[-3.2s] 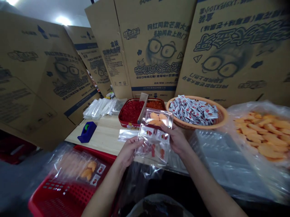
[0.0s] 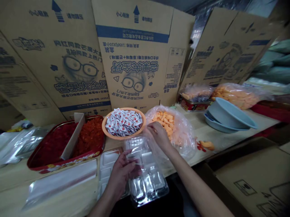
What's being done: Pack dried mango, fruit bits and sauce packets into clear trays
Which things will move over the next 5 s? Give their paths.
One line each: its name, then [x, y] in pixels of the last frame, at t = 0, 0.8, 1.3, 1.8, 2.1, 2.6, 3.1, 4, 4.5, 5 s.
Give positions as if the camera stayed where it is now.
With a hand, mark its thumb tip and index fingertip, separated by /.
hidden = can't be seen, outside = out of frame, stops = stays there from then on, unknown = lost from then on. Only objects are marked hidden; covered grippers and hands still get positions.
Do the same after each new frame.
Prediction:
clear compartment tray: [144, 169] [144, 167] [142, 167] [143, 167] [142, 168] [133, 168] [117, 173] [92, 169] [86, 174] [82, 174]
dried mango slice: hidden hidden [145, 134] [139, 147] [132, 150] [127, 151] [113, 154] [83, 157] [78, 158] [75, 160]
dried mango slice: hidden hidden hidden hidden hidden hidden [120, 153] [93, 152] [87, 153] [83, 153]
white and red sauce packets: hidden hidden hidden hidden hidden hidden hidden hidden [116, 125] [83, 169]
left hand: [137, 162]/[131, 151] [135, 165]/[130, 154] [135, 164]/[130, 153] [136, 167]/[131, 155] [135, 167]/[130, 154] [127, 169]/[124, 155] [111, 174]/[111, 157] [81, 177]/[83, 160] [76, 180]/[79, 161] [74, 188]/[77, 162]
right hand: [150, 130]/[148, 129] [166, 140]/[168, 137] [152, 135]/[151, 136] [142, 145]/[140, 142] [141, 141]/[139, 139] [162, 138]/[160, 135] [123, 153]/[118, 153] [122, 125]/[123, 128] [114, 123]/[116, 125] [74, 169]/[80, 170]

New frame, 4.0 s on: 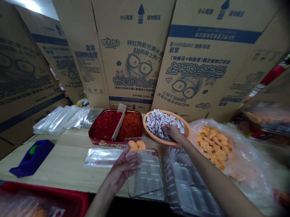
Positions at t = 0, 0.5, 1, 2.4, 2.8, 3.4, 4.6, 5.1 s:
clear compartment tray: [140, 160] [135, 163] [133, 162] [110, 162] [86, 152] [91, 143] [95, 142] [95, 143]
dried mango slice: [133, 146] [129, 145] [127, 146] [100, 150] [75, 145] [81, 138] [85, 136] [85, 136]
dried mango slice: [141, 145] [136, 145] [134, 143] [109, 147] [84, 141] [88, 134] [92, 133] [92, 133]
white and red sauce packets: hidden [161, 127] [135, 158] [109, 162] [85, 152] [90, 142] [94, 141] [93, 141]
red fruit bits: hidden hidden hidden hidden hidden [108, 129] [98, 150] hidden
orange fruit bits: hidden hidden hidden hidden hidden hidden [129, 134] [97, 149]
left hand: [134, 164]/[130, 149] [130, 165]/[127, 148] [129, 171]/[127, 149] [94, 181]/[98, 153] [74, 167]/[73, 149] [81, 154]/[82, 139] [87, 150]/[88, 138] [87, 150]/[89, 139]
right hand: [164, 128]/[163, 131] [159, 124]/[160, 126] [129, 155]/[131, 157] [114, 134]/[114, 135] unknown

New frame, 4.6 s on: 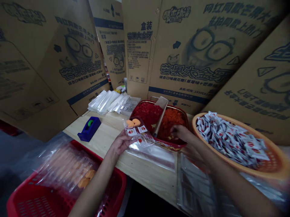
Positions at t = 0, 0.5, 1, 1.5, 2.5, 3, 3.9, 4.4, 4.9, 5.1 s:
clear compartment tray: [138, 133] [138, 133] [135, 134] [136, 134] [137, 135] [137, 134] [137, 135] [136, 135] [137, 140] [137, 146]
dried mango slice: [130, 124] [130, 124] [130, 124] [130, 124] [130, 124] [128, 124] [130, 126] [129, 125] [130, 130] [130, 134]
dried mango slice: [136, 122] [136, 122] [136, 123] [135, 123] [137, 123] [135, 123] [136, 124] [136, 124] [137, 129] [138, 133]
white and red sauce packets: [137, 131] [137, 131] [133, 131] [134, 132] [137, 131] [135, 131] [136, 133] [136, 133] [136, 139] [137, 144]
red fruit bits: [140, 141] hidden hidden hidden [141, 142] [139, 141] [141, 143] [139, 144] [139, 151] [139, 159]
orange fruit bits: [172, 134] [142, 141] [140, 142] [135, 143] [135, 145] [133, 144] [134, 147] [132, 147] [132, 155] [131, 162]
orange fruit bits: hidden hidden hidden hidden hidden [172, 132] [148, 143] [146, 142] [148, 149] [148, 156]
left hand: [132, 139]/[131, 126] [132, 139]/[132, 127] [132, 139]/[132, 128] [132, 138]/[132, 129] [132, 139]/[132, 128] [130, 138]/[131, 127] [131, 141]/[130, 129] [130, 141]/[129, 129] [130, 147]/[129, 133] [129, 154]/[128, 137]
right hand: [173, 132]/[171, 131] [144, 139]/[144, 138] [139, 139]/[138, 137] [137, 139]/[136, 139] [143, 138]/[141, 140] [171, 135]/[169, 137] [147, 138]/[146, 136] [189, 152]/[186, 148] [192, 155]/[187, 152] [194, 156]/[190, 154]

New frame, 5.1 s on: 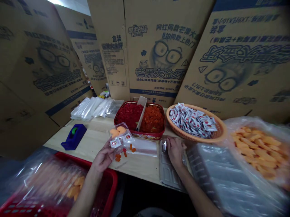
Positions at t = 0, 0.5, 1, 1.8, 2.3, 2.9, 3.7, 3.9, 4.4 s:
clear compartment tray: [121, 142] [135, 161] [144, 171] [158, 173] [169, 169] [177, 161] [202, 154] [206, 155] [206, 157]
dried mango slice: [114, 133] [128, 146] [134, 153] [148, 151] [161, 145] [175, 139] [206, 134] [209, 135] [212, 136]
dried mango slice: [121, 130] [135, 144] [143, 147] [158, 151] [172, 148] [186, 144] [218, 142] [222, 143] [225, 144]
white and red sauce packets: [121, 140] [135, 159] [141, 167] [156, 169] [169, 164] [178, 156] [204, 152] [207, 153] [209, 154]
red fruit bits: [125, 153] [138, 177] [147, 188] [159, 194] [169, 187] [174, 174] [196, 166] [199, 167] [199, 169]
orange fruit bits: [118, 157] [130, 181] [138, 191] [148, 194] [158, 184] [162, 167] [181, 156] [184, 156] [185, 158]
orange fruit bits: [132, 148] [148, 174] [158, 187] [171, 196] [181, 190] [185, 183] [207, 180] [210, 181] [211, 183]
clear plastic tray lid: [173, 163] [154, 172] [146, 171] [158, 173] [169, 170] [177, 162] [202, 155] [205, 156] [206, 158]
clear plastic bag: [140, 148] [140, 148] [140, 148] [140, 148] [140, 148] [136, 147] [142, 167] [141, 169] [144, 158]
left hand: [114, 150]/[113, 136] [124, 170]/[125, 148] [136, 169]/[134, 154] [147, 170]/[145, 153] [144, 146]/[146, 144] [140, 149]/[141, 149] [148, 173]/[150, 165] [157, 176]/[152, 169] [150, 151]/[149, 147]
right hand: [168, 139]/[167, 139] [143, 132]/[144, 139] [131, 140]/[134, 137] [163, 156]/[161, 153] [174, 156]/[173, 154] [186, 151]/[184, 148] [218, 152]/[215, 145] [220, 153]/[214, 145] [223, 155]/[219, 147]

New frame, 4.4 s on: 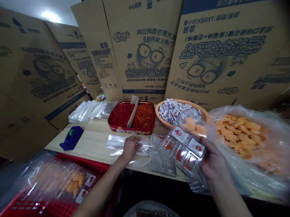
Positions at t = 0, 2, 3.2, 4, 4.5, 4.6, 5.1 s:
clear compartment tray: [186, 143] hidden [137, 164] [78, 190] hidden hidden hidden
clear compartment tray: [204, 175] [204, 175] [204, 175] [204, 175] [204, 175] [204, 175] [239, 178]
dried mango slice: [189, 124] hidden [134, 145] [67, 189] hidden hidden hidden
dried mango slice: [200, 130] hidden [143, 145] [76, 179] hidden hidden hidden
white and red sauce packets: [188, 140] hidden [137, 163] [81, 191] hidden hidden hidden
red fruit bits: [180, 155] hidden [136, 185] hidden hidden hidden hidden
orange fruit bits: [168, 146] hidden [126, 183] hidden hidden hidden hidden
orange fruit bits: [188, 165] hidden [146, 188] hidden hidden hidden hidden
clear plastic tray lid: [185, 145] hidden [137, 165] [78, 191] hidden hidden hidden
clear plastic bag: [135, 151] [139, 172] [136, 179] [83, 194] hidden hidden hidden
left hand: [140, 144]/[140, 141] [137, 150]/[137, 146] [129, 145]/[132, 143] [54, 190]/[53, 192] unknown

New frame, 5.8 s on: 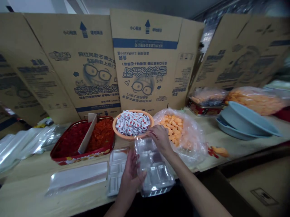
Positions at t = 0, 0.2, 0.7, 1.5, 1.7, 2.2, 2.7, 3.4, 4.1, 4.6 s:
clear compartment tray: [152, 164] [152, 165] [150, 162] [145, 163] [142, 165] [131, 164] [123, 168] [121, 162] [107, 168] [108, 165]
dried mango slice: hidden hidden [166, 128] [136, 145] [133, 146] [126, 145] [120, 149] [111, 149] [91, 153] [94, 151]
dried mango slice: hidden hidden hidden hidden hidden hidden [167, 129] [120, 144] [100, 149] [102, 147]
left hand: [145, 170]/[133, 150] [147, 161]/[140, 150] [141, 159]/[135, 150] [136, 161]/[131, 150] [133, 162]/[129, 151] [127, 163]/[123, 151] [121, 166]/[117, 155] [113, 165]/[110, 155] [91, 168]/[90, 158] [94, 166]/[93, 156]
right hand: [148, 133]/[147, 132] [153, 128]/[152, 127] [166, 128]/[165, 128] [165, 129]/[162, 128] [164, 130]/[162, 128] [166, 127]/[165, 126] [167, 130]/[167, 130] [122, 145]/[122, 143] [130, 127]/[129, 126] [134, 123]/[133, 121]

